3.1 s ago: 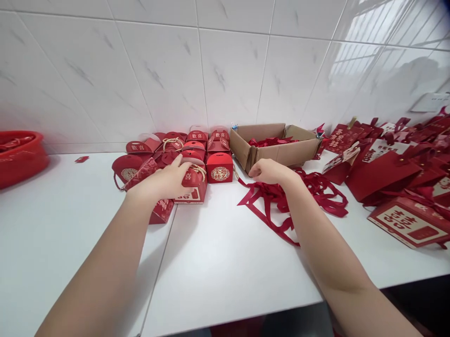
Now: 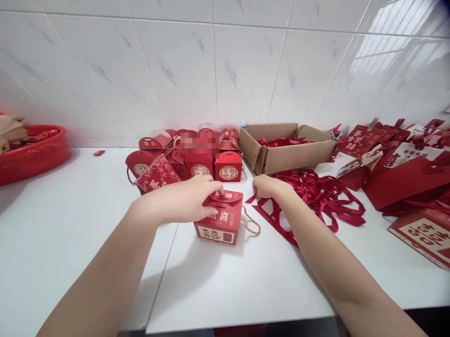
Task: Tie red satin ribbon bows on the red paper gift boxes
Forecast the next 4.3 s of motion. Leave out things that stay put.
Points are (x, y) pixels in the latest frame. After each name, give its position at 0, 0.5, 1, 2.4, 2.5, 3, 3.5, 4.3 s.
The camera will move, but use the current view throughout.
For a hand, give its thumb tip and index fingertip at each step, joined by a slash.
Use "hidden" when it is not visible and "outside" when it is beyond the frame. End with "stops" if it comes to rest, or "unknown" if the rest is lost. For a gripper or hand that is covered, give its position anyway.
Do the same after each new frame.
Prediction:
red paper gift box with rope handles: (220, 218) (220, 225) (217, 229) (226, 227) stops
red satin ribbon: (271, 217) (292, 156) (361, 260) (281, 247) (280, 247) stops
left hand: (216, 207)/(219, 201) (220, 213)/(209, 209) (224, 245)/(215, 216) (230, 214)/(223, 215) (228, 213)/(223, 214) (228, 213)/(224, 213) (229, 213)/(224, 213) (232, 200)/(221, 212)
right hand: (260, 199)/(257, 197) (291, 134)/(291, 138) (311, 172)/(311, 188) (255, 201)/(266, 202) (256, 202)/(269, 199) (255, 197)/(267, 198) (256, 199)/(268, 199) (245, 199)/(256, 201)

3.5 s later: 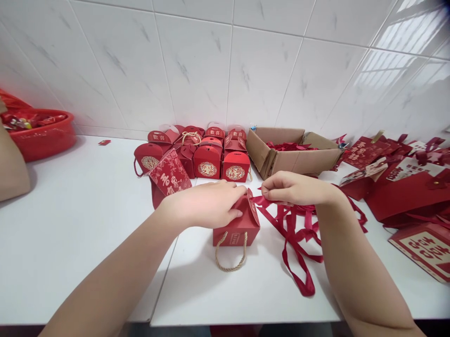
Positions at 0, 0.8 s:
left hand: (241, 211)/(235, 211) (244, 198)/(233, 209)
right hand: (268, 199)/(280, 200) (256, 199)/(267, 201)

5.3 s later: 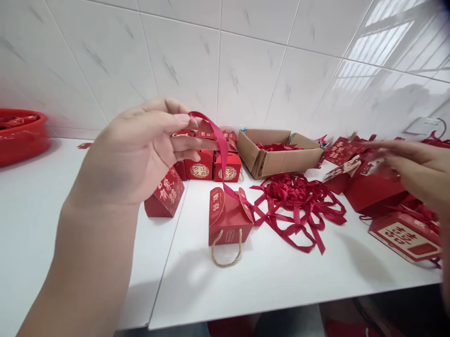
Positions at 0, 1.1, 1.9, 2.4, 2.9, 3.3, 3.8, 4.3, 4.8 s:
red satin ribbon: (231, 187) (269, 182) (244, 212) (242, 213) (241, 215) (236, 217) (223, 201) (216, 199) (217, 200)
left hand: (184, 127)/(190, 120) (229, 213)/(209, 217) (216, 210)/(201, 211) (216, 211)/(201, 216) (213, 199)/(202, 206) (208, 191)/(206, 200) (185, 143)/(188, 155) (128, 104)/(130, 111) (153, 114)/(161, 104)

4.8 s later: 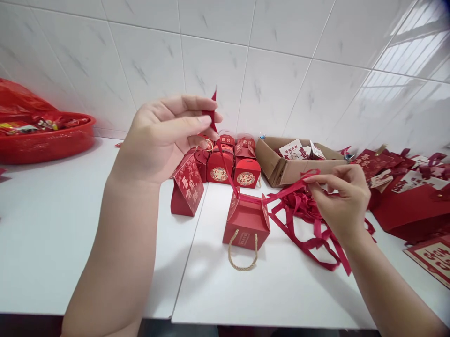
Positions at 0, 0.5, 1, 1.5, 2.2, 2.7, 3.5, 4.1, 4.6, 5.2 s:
red satin ribbon: (247, 201) (262, 199) (287, 196) (297, 199) (304, 185) (308, 163) (310, 164) (283, 148) (284, 153) (282, 154)
left hand: (205, 120)/(216, 112) (248, 124)/(247, 108) (279, 110)/(267, 105) (290, 94)/(274, 96) (314, 81)/(294, 83) (329, 88)/(312, 78) (299, 125)/(310, 56) (260, 148)/(270, 149) (286, 150)/(285, 143) (246, 138)/(250, 133)
right hand: (312, 180)/(306, 181) (309, 165)/(302, 156) (313, 125)/(311, 106) (327, 103)/(311, 111) (319, 103)/(303, 112) (309, 108)/(286, 115) (317, 102)/(310, 112) (299, 149)/(283, 145) (295, 150)/(279, 144) (315, 150)/(301, 158)

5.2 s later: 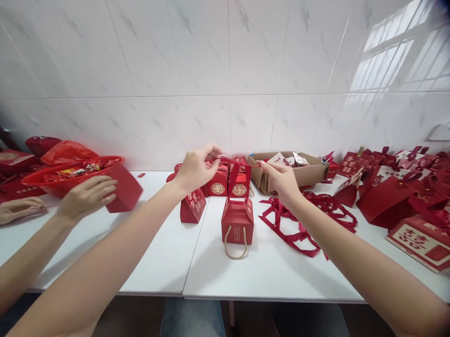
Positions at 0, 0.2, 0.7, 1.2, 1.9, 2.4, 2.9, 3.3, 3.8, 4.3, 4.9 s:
red satin ribbon: (240, 168) (239, 185) (239, 210) (241, 210) (241, 208) stops
left hand: (219, 161)/(222, 158) (193, 178)/(196, 177) (172, 219)/(171, 222) (192, 220)/(193, 219) (239, 212)/(239, 204) (236, 207)/(232, 209) (234, 207)/(227, 210) (235, 206)/(231, 212) (234, 202)/(235, 205) (230, 204)/(227, 208) (230, 204)/(227, 207)
right hand: (262, 162)/(259, 168) (279, 183)/(277, 188) (302, 209)/(310, 219) (300, 198)/(294, 190) (244, 217)/(241, 201) (252, 209)/(254, 213) (254, 211)/(257, 214) (252, 211)/(257, 218) (251, 210)/(256, 216) (252, 205)/(256, 211) (256, 213)/(264, 219)

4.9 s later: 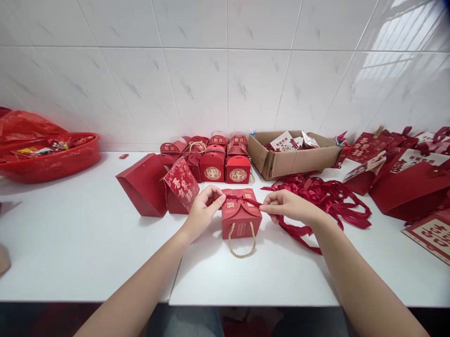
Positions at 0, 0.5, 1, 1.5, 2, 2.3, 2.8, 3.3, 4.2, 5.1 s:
red satin ribbon: (240, 198) (256, 192) (259, 194) (252, 196) (241, 194) (237, 190) (232, 189) (233, 186) (233, 195) (232, 200)
left hand: (225, 196)/(222, 199) (250, 186)/(249, 183) (262, 182)/(251, 179) (256, 180)/(250, 173) (228, 194)/(218, 203) (232, 187)/(228, 188) (225, 170)/(221, 181) (229, 191)/(226, 193) (236, 194)/(231, 195) (226, 199)/(231, 196)
right hand: (259, 208)/(268, 215) (264, 194)/(254, 181) (258, 196)/(252, 193) (251, 194)/(246, 193) (243, 193)/(245, 198) (241, 196)/(241, 201) (233, 190)/(234, 203) (235, 191)/(239, 184) (238, 200)/(232, 197) (234, 198)/(238, 211)

